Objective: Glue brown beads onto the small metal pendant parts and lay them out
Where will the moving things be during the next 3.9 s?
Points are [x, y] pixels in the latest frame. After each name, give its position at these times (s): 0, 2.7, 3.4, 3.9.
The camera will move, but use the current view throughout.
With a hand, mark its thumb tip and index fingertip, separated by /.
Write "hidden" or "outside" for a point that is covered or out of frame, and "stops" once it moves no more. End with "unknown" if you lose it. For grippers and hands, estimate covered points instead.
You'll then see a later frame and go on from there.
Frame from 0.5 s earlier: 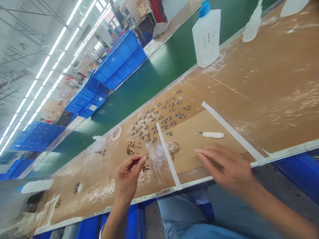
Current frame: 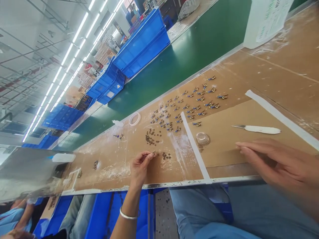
small metal pendant part: [155, 154] [163, 163] [194, 202] [186, 192]
left hand: [153, 154]/[152, 154] [162, 163]/[162, 164] [189, 208]/[193, 211] [180, 194]/[182, 195]

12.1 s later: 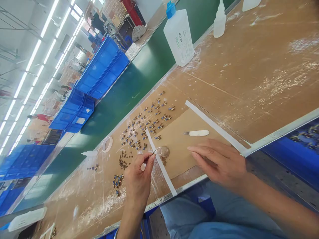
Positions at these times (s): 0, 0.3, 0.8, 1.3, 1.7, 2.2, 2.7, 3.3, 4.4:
small metal pendant part: [155, 152] [154, 151] [138, 169] [134, 185] [137, 183] [137, 182] [138, 181] [136, 167] [151, 192]
left hand: [154, 156]/[154, 155] [154, 155]/[155, 154] [138, 172]/[136, 172] [134, 187]/[135, 187] [135, 184]/[136, 185] [136, 184]/[137, 184] [136, 185]/[137, 185] [134, 169]/[136, 170] [147, 193]/[151, 194]

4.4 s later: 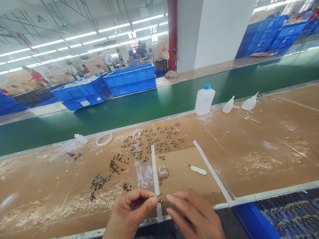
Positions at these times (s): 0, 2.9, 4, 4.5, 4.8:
small metal pendant part: hidden [126, 182] [162, 166] [165, 167] [141, 173]
left hand: [158, 196]/[156, 200] [124, 183]/[126, 179] [160, 169]/[162, 170] [163, 168]/[164, 169] [141, 176]/[139, 174]
right hand: [175, 206]/[169, 198] [203, 176]/[200, 172] [207, 175]/[204, 168] [209, 174]/[207, 168] [209, 175]/[207, 169]

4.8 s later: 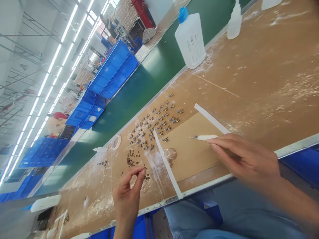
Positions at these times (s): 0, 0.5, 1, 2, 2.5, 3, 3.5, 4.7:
small metal pendant part: [145, 167] [145, 180] [145, 179] [147, 178] [148, 177] [156, 194] [166, 222] hidden
left hand: [144, 171]/[143, 168] [144, 183]/[144, 182] [144, 183]/[145, 180] [147, 180]/[148, 181] [147, 180]/[150, 180] [154, 200]/[156, 197] [166, 230]/[168, 230] [138, 185]/[142, 183]
right hand: [216, 145]/[208, 142] [212, 150]/[206, 144] stops

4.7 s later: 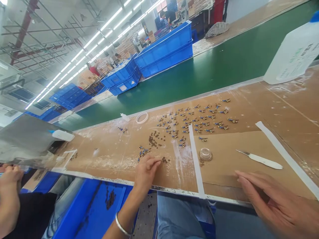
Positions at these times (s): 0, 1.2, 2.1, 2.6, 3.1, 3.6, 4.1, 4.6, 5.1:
small metal pendant part: hidden hidden hidden [139, 161] [156, 161] [172, 152] [185, 151] [197, 147] [203, 145]
left hand: [158, 161]/[162, 161] [163, 175]/[166, 172] [164, 178]/[168, 174] [140, 160]/[139, 160] [158, 162]/[157, 160] [178, 154]/[173, 151] [187, 153]/[183, 151] [198, 148]/[193, 148] [203, 148]/[199, 147]
right hand: [242, 180]/[236, 173] [240, 183]/[234, 174] [238, 183]/[233, 173] [238, 186]/[231, 174] unknown

